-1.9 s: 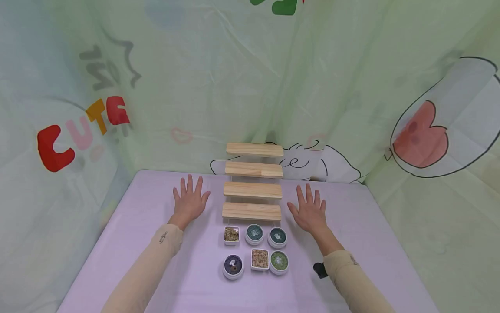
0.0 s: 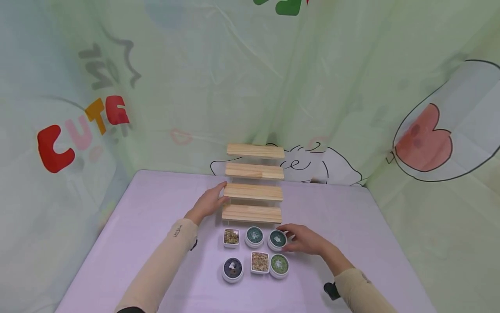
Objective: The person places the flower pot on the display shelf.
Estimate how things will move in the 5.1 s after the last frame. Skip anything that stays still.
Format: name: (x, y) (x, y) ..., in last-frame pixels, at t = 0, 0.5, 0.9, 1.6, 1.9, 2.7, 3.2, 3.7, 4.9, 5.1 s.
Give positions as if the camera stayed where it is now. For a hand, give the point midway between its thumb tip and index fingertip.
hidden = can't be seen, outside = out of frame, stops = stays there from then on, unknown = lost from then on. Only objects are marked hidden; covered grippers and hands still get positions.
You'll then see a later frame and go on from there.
round white pot with dark teal filling: (277, 240) (277, 240) (276, 239) (274, 235) (272, 231) (260, 190) (256, 172) (251, 154) (246, 146) (246, 146)
right hand: (290, 238) (290, 237) (288, 238) (287, 234) (285, 230) (273, 191) (270, 172) (264, 155) (259, 146) (259, 145)

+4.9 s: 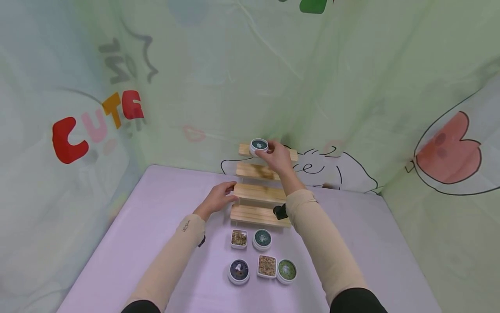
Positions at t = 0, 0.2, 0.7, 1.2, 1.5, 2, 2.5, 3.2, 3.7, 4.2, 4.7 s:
round white pot with light green filling: (287, 271) (287, 271) (287, 271) (287, 271) (287, 271) (287, 271) (287, 271) (287, 271) (287, 271) (287, 271) (290, 258)
right hand: (273, 148) (272, 147) (272, 147) (278, 153) (285, 165) (297, 194) (305, 224) (303, 260) (300, 270) (299, 270) (301, 258)

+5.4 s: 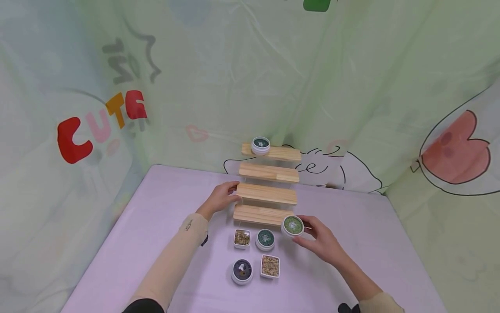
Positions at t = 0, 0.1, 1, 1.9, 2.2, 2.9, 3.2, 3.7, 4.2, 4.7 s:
round white pot with light green filling: (293, 227) (293, 219) (296, 172) (291, 151) stops
right hand: (305, 227) (305, 221) (310, 173) (304, 152) (303, 150) (303, 149) (303, 150) (308, 163) (301, 210) (289, 255)

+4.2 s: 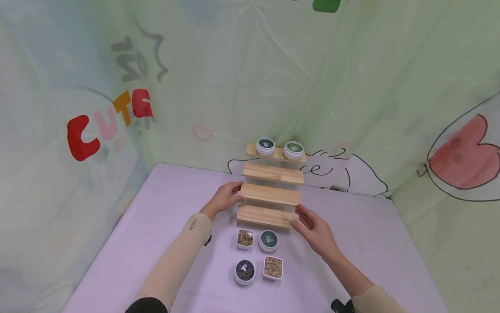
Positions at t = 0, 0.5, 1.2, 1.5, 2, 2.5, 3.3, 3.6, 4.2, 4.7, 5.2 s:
square white pot with tan pebbles: (273, 268) (273, 268) (273, 268) (272, 267) (273, 266) (274, 256) (278, 211) (279, 194) (275, 173) (267, 167) (267, 167)
right hand: (305, 212) (293, 256) (290, 271) (287, 269) (288, 268) (289, 259) (295, 215) (295, 197) (290, 176) (283, 169) (282, 168)

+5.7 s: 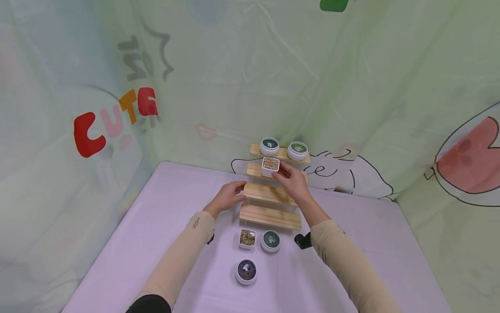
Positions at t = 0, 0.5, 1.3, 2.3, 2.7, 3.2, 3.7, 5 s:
round white pot with teal filling: (271, 241) (271, 241) (271, 241) (271, 241) (271, 241) (271, 241) (271, 240) (284, 207)
right hand: (287, 168) (294, 176) (299, 216) (290, 244) (287, 245) (286, 243) (285, 242) (299, 210)

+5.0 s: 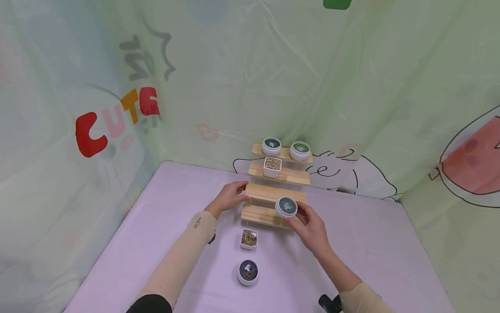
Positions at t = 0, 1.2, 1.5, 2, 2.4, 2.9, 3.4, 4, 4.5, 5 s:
round white pot with teal filling: (286, 208) (297, 173) stops
right hand: (301, 211) (311, 175) (311, 175) (310, 174) (311, 174) (314, 185) (298, 215) (277, 251) (265, 267) (260, 271)

